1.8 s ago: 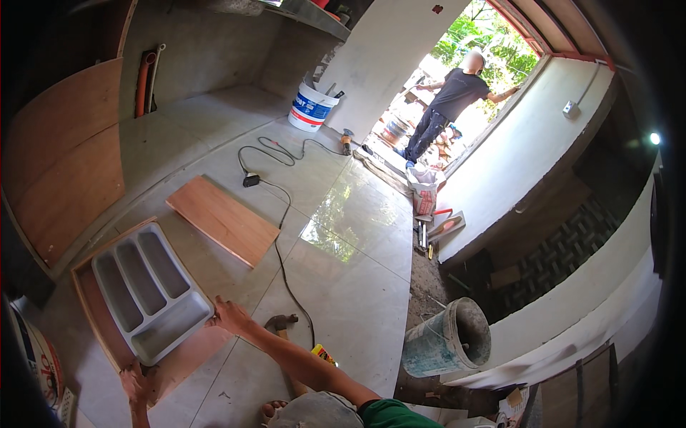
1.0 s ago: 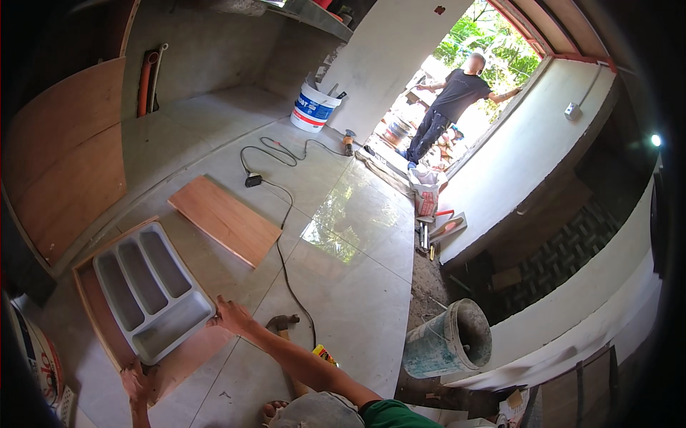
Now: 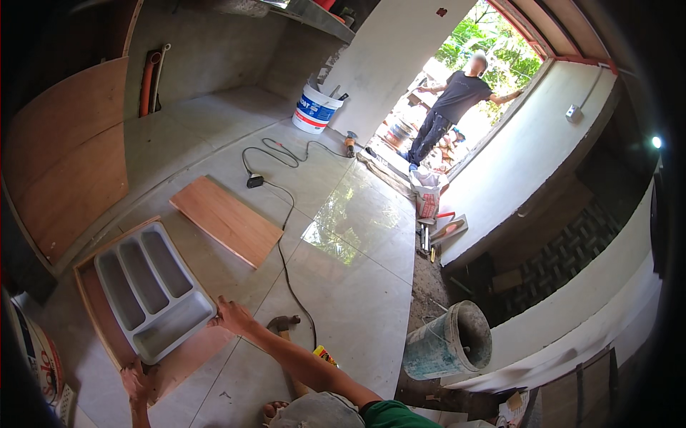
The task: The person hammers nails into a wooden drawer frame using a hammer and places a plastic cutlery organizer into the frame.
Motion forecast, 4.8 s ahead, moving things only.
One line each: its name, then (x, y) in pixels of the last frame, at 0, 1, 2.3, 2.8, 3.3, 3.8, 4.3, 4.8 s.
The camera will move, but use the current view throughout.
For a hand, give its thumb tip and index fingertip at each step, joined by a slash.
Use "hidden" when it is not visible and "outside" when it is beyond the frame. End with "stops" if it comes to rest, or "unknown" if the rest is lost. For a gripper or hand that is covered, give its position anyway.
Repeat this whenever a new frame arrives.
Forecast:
left hand: (154, 371)/(138, 358) (155, 371)/(139, 359) (161, 359)/(150, 340) (155, 363)/(153, 356) (155, 358)/(152, 353) stops
right hand: (207, 324)/(222, 305) (207, 324)/(222, 306) (236, 245)/(251, 237) (256, 246)/(270, 246) stops

